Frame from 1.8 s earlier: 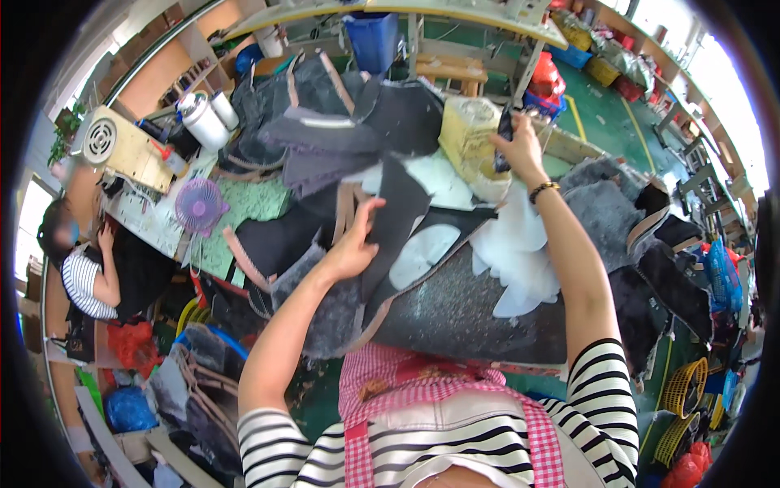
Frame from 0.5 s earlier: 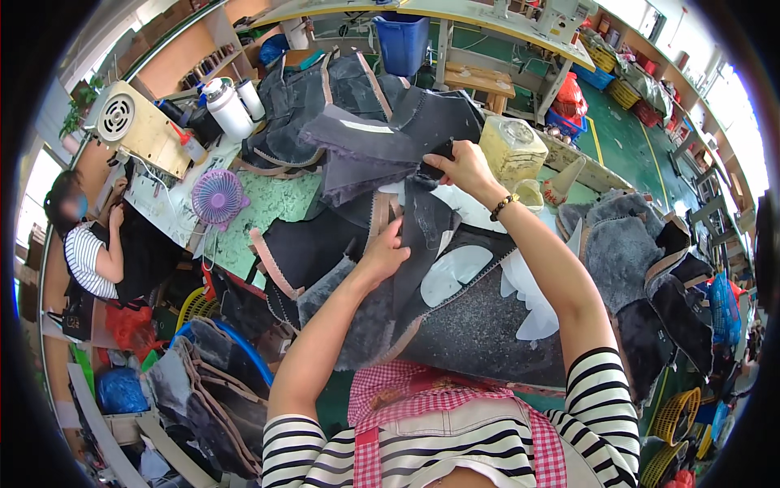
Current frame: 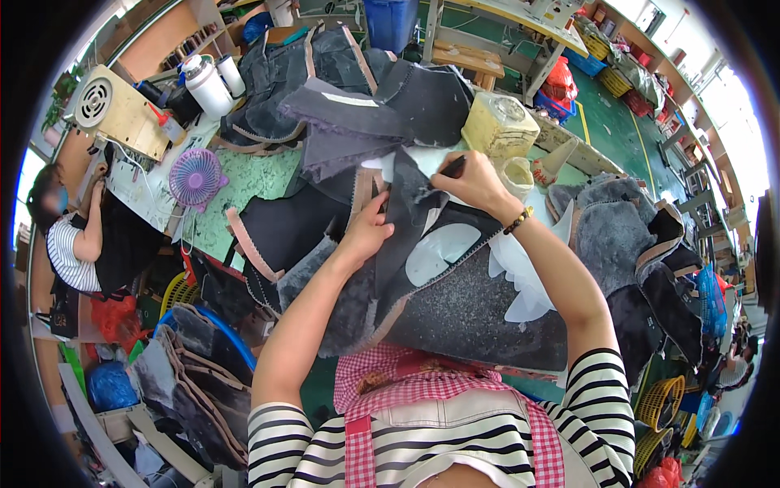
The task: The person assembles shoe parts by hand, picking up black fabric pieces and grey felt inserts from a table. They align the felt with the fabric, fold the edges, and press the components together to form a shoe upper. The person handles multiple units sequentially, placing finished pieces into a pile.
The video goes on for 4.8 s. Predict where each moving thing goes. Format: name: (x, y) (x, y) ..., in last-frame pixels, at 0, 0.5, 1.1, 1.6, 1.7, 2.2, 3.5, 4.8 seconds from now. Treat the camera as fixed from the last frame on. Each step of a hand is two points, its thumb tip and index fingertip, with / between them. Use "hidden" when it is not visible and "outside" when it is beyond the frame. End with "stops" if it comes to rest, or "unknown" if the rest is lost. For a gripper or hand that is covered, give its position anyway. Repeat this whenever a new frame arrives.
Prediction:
black glue brush: (447, 172) (425, 278) (425, 259) (525, 169) (526, 168) (456, 234) (421, 254) (534, 139)
fur-lined black shoe upper: (384, 256) (380, 260) (380, 260) (384, 257) (382, 252) (378, 257) (381, 264) (383, 277)
left hand: (389, 229)/(387, 196) (393, 220)/(398, 206) (390, 218)/(397, 210) (386, 210)/(393, 207) (383, 210)/(390, 210) (384, 206)/(391, 208) (390, 207)/(396, 209) (428, 235)/(418, 231)
right hand: (439, 177)/(447, 175) (419, 279)/(422, 275) (424, 263)/(422, 251) (521, 167)/(525, 163) (521, 168)/(527, 167) (461, 230)/(459, 228) (420, 259)/(420, 252) (539, 138)/(560, 125)

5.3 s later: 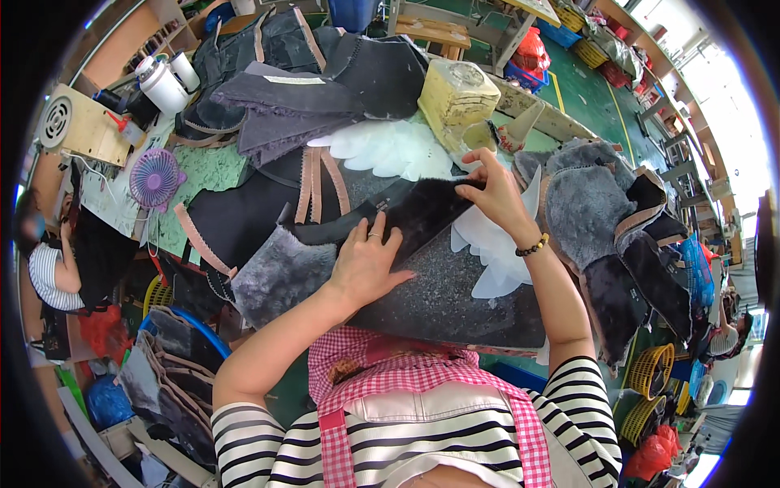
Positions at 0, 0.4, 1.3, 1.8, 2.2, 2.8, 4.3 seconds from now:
fur-lined black shoe upper: (347, 244) (345, 247) (329, 257) (355, 275) (327, 265) (405, 268) (397, 356)
left hand: (408, 272)/(394, 226) (381, 259)/(389, 229) (320, 341)/(313, 287) (319, 330)/(319, 264) (294, 311)/(311, 229) (345, 268)/(282, 199) (340, 352)/(333, 339)
right hand: (461, 192)/(468, 163) (423, 241)/(398, 221) (341, 250)/(359, 216) (393, 267)/(373, 240) (388, 334)/(390, 293) (427, 302)/(455, 270) (361, 330)/(366, 330)

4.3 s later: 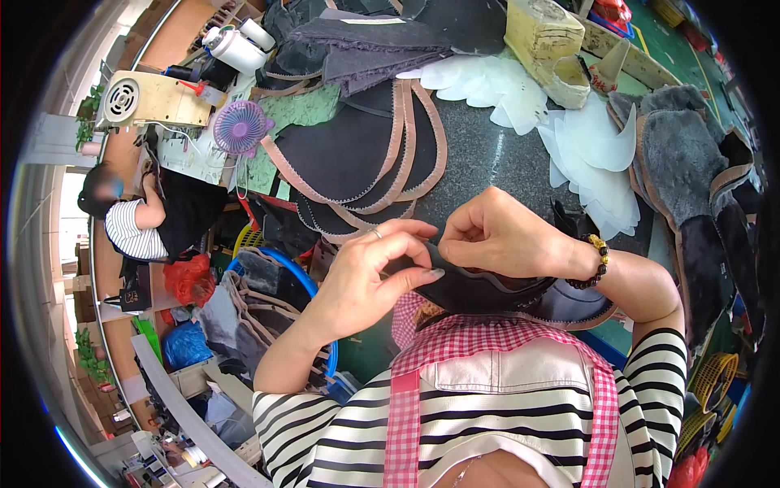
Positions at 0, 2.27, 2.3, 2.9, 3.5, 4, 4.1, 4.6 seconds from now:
fur-lined black shoe upper: (487, 287) (513, 71) (559, 28) (738, 218) (691, 187) (685, 213) (671, 196) (700, 192)
stack of purple-grey felt pieces: (366, 46) (366, 46) (366, 46) (366, 46) (366, 46) (377, 30) (354, 27) (357, 37)
left hand: (428, 278)/(422, 263) (447, 9)/outside outside (714, 240)/(732, 220) (536, 130)/(537, 78) (402, 68)/(414, 33) (394, 56)/(412, 29) (370, 107)/(341, 93)
right hand: (453, 254)/(458, 256) (587, 148)/(593, 106) (627, 155)/(634, 112) (732, 252)/(741, 237) (715, 179)/(729, 178) (742, 180)/(743, 171) (729, 174)/(734, 169) (615, 51)/(619, 21)

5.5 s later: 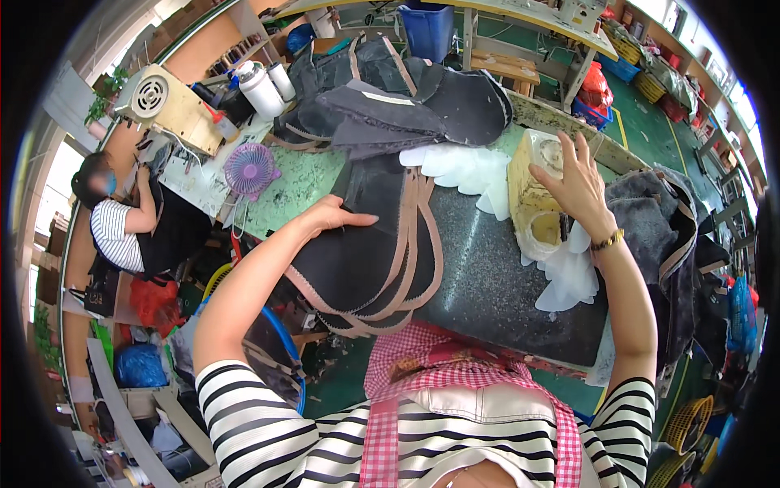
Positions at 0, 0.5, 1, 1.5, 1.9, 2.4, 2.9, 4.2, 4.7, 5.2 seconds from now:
black glue brush: (564, 226) (564, 226) (564, 226) (559, 210) (589, 255) (604, 272) (544, 243) (470, 175) (574, 227) (573, 248)
yellowed plastic glue container: (537, 189) (543, 188) (543, 188) (538, 185) (546, 163) (544, 176) (534, 187) stops
black fabric piece with tan trim: (353, 238) (377, 289) (423, 237) (445, 240) (445, 240) (445, 240) (445, 240) (407, 240) (412, 219) (436, 235)
stack of black tan-trimmed fabric pieces: (408, 268) (429, 314) (461, 292) (468, 293) stops
left hand: (379, 220)/(356, 212) (367, 312)/(359, 282) (407, 228)/(370, 216) (528, 192)/(547, 132) (523, 190)/(567, 138) (523, 194)/(562, 135) (511, 177)/(514, 123) (432, 224)/(416, 195) (424, 172)/(414, 149) (411, 312)/(426, 282)
right hand: (530, 172)/(559, 136) (410, 295)/(404, 249) (589, 218)/(582, 210) (568, 203)/(562, 207) (595, 251)/(603, 239) (622, 274)/(620, 262) (559, 257)/(551, 243) (463, 172)/(465, 178) (570, 224)/(564, 225) (573, 244)/(569, 249)

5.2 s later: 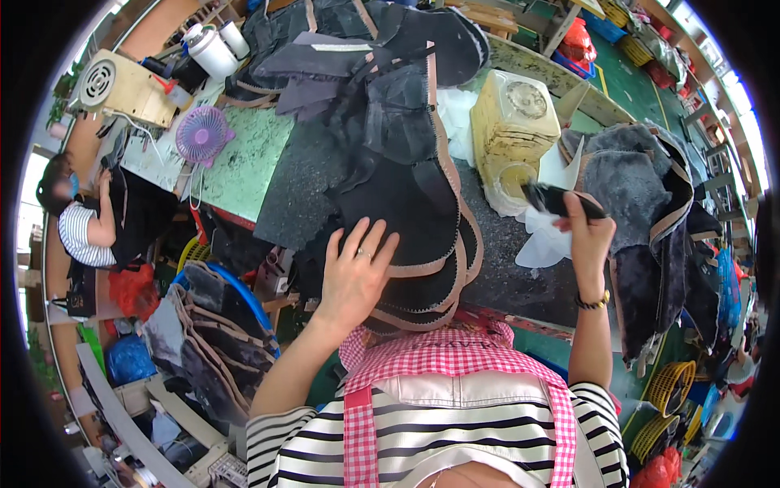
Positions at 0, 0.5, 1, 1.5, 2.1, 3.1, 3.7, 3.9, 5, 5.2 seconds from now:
black glue brush: (561, 201) (442, 150) (458, 248) (452, 286) (534, 187) (441, 272) (421, 227) (465, 242) (531, 183) (551, 212)
black fabric piece with tan trim: (402, 183) (388, 184) (395, 193) (406, 196) (396, 184) (405, 194) (404, 191) (402, 196) (263, 76) (263, 76)
left hand: (382, 270)/(396, 236) (361, 264)/(380, 256) (368, 277)/(383, 264) (359, 257)/(377, 245) (348, 197)/(352, 191) (350, 211)/(364, 175) (353, 217)/(367, 179) (349, 193)/(373, 147) (384, 163)/(362, 154) (381, 163)/(367, 163)
right hand: (561, 197)/(556, 202) (440, 139)/(448, 151) (459, 238)/(460, 234) (453, 288)/(452, 274) (536, 190)/(535, 181) (443, 258)/(445, 256) (418, 243)/(420, 237) (472, 245)/(464, 237) (534, 184)/(538, 175) (553, 187)/(549, 186)

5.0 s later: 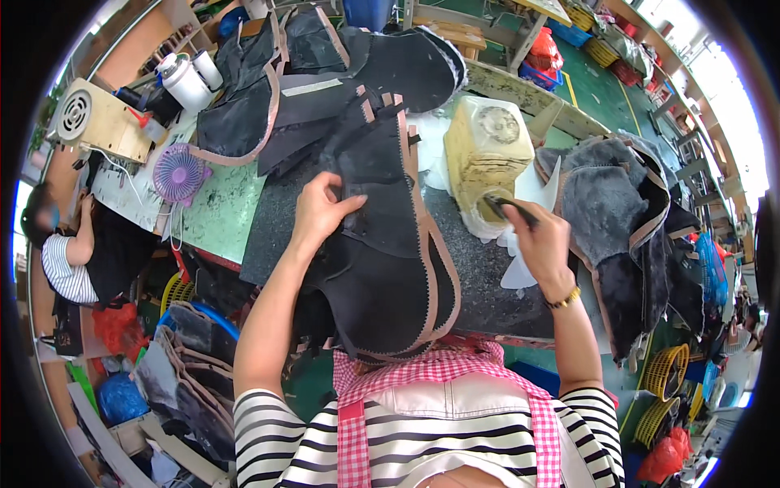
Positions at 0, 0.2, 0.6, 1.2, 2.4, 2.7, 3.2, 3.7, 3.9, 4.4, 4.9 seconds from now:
black glue brush: (509, 210) (531, 237) (381, 121) (449, 289) (476, 238) (466, 293) (537, 226) (379, 222) (413, 321) (390, 336) (424, 352)
black fabric piece with tan trim: (378, 238) (377, 236) (380, 231) (375, 217) (396, 228) (394, 233) (391, 228) (394, 239) (399, 235) (401, 249) (408, 252)
left hand: (363, 200)/(340, 190) (359, 199)/(346, 200) (360, 198)/(344, 195) (351, 153)/(338, 157) (378, 290)/(385, 259) (380, 279)/(366, 251) (346, 253)/(343, 238) (337, 252)/(338, 226) (338, 244)/(338, 224) (352, 282)/(340, 246) (358, 282)/(345, 245)
right hand: (513, 212)/(516, 202) (532, 214)/(527, 212) (374, 119)/(381, 113) (463, 289)/(460, 280) (467, 262)/(465, 258) (469, 293)/(471, 284) (536, 219)/(534, 227) (384, 221)/(385, 229) (413, 320)/(412, 313) (391, 341)/(391, 326) (432, 359)/(429, 346)

